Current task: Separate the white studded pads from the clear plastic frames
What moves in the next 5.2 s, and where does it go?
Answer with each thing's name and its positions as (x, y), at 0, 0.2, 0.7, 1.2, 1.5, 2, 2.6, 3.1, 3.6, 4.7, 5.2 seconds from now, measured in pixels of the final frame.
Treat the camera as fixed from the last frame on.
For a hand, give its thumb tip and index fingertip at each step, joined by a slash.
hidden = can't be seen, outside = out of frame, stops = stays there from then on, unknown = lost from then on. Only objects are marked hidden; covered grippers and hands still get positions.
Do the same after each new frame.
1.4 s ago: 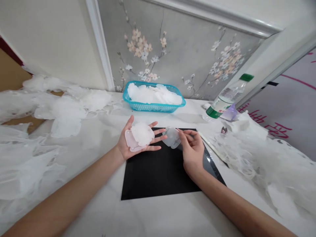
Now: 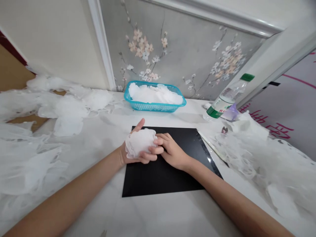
stack of white pads: (141, 143) (138, 140) (138, 138) (145, 157) (146, 153) (144, 147) (144, 147) (144, 148) (147, 151) (137, 93) hidden
white studded pad: hidden hidden (171, 133) (148, 157) hidden hidden hidden hidden hidden hidden hidden
left hand: (146, 120)/(153, 143) (140, 118)/(152, 137) (138, 118)/(152, 131) (157, 131)/(170, 160) (155, 127)/(166, 155) (146, 120)/(172, 141) (147, 120)/(172, 139) (145, 120)/(173, 138) (151, 124)/(176, 146) (150, 128)/(167, 146) (158, 135)/(169, 152)
right hand: (155, 147)/(148, 145) (153, 149)/(150, 146) (184, 130)/(180, 135) (159, 146)/(156, 149) (172, 133)/(170, 140) (171, 133)/(170, 141) (171, 133)/(171, 141) (172, 133)/(172, 142) (164, 142)/(161, 141) (134, 89)/(137, 89) (120, 96)/(122, 90)

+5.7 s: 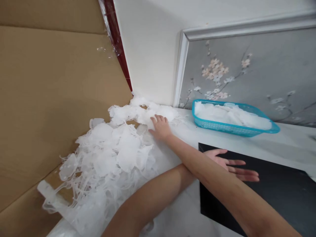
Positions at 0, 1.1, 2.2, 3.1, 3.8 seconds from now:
white studded pad: hidden (161, 122) (262, 157) (268, 153) (264, 152)
left hand: (223, 152)/(245, 164) (225, 153)/(244, 160) (242, 151)/(244, 151) (227, 137)/(224, 139) (160, 116)/(153, 115)
right hand: (150, 130)/(150, 122) (165, 117)/(165, 121) (284, 159)/(276, 170) (286, 159)/(276, 160) (287, 166)/(291, 165)

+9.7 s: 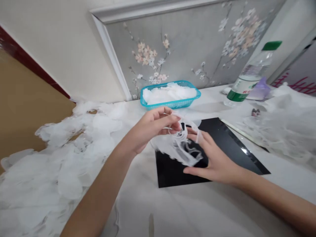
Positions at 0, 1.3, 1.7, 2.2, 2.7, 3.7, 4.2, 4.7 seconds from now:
small white studded pad: (160, 138) (160, 138) (160, 138) (160, 138) (162, 136) (179, 106) hidden hidden
clear plastic frame with two studded pads: (179, 144) (194, 139) (196, 139) (195, 143) (194, 141) (194, 141) (195, 144) (189, 145)
white-handled craft knife: (243, 134) hidden (239, 129) (238, 127) (234, 121) (237, 122) (233, 128) (224, 127)
left hand: (180, 116)/(175, 121) (186, 133)/(176, 123) (192, 141)/(189, 132) (193, 141)/(191, 139) (163, 134)/(158, 134) (178, 116)/(173, 100) (191, 149)/(185, 132) (179, 142)/(181, 137)
right hand: (186, 160)/(186, 139) (225, 120)/(228, 123) (248, 133)/(243, 131) (242, 131)/(240, 131) (239, 129)/(237, 126) (238, 128)/(236, 128) (226, 125)/(234, 130) (219, 125)/(215, 122)

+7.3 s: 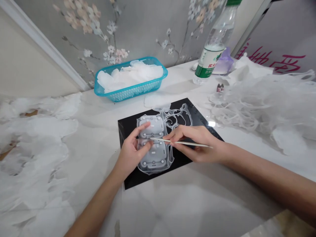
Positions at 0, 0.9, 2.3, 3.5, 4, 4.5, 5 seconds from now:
white-handled craft knife: (182, 142) (182, 143) (184, 139) (183, 143) (185, 138) (188, 133) (185, 137)
right hand: (174, 144)/(175, 147) (175, 144)/(176, 147) (178, 142)/(180, 145) (177, 145)/(177, 149) unknown

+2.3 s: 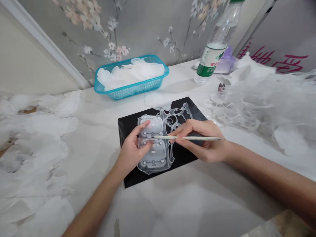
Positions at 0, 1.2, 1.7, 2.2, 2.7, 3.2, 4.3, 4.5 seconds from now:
white-handled craft knife: (185, 138) (184, 142) (187, 137) (190, 131) (186, 136) (185, 140) (192, 141) (193, 141)

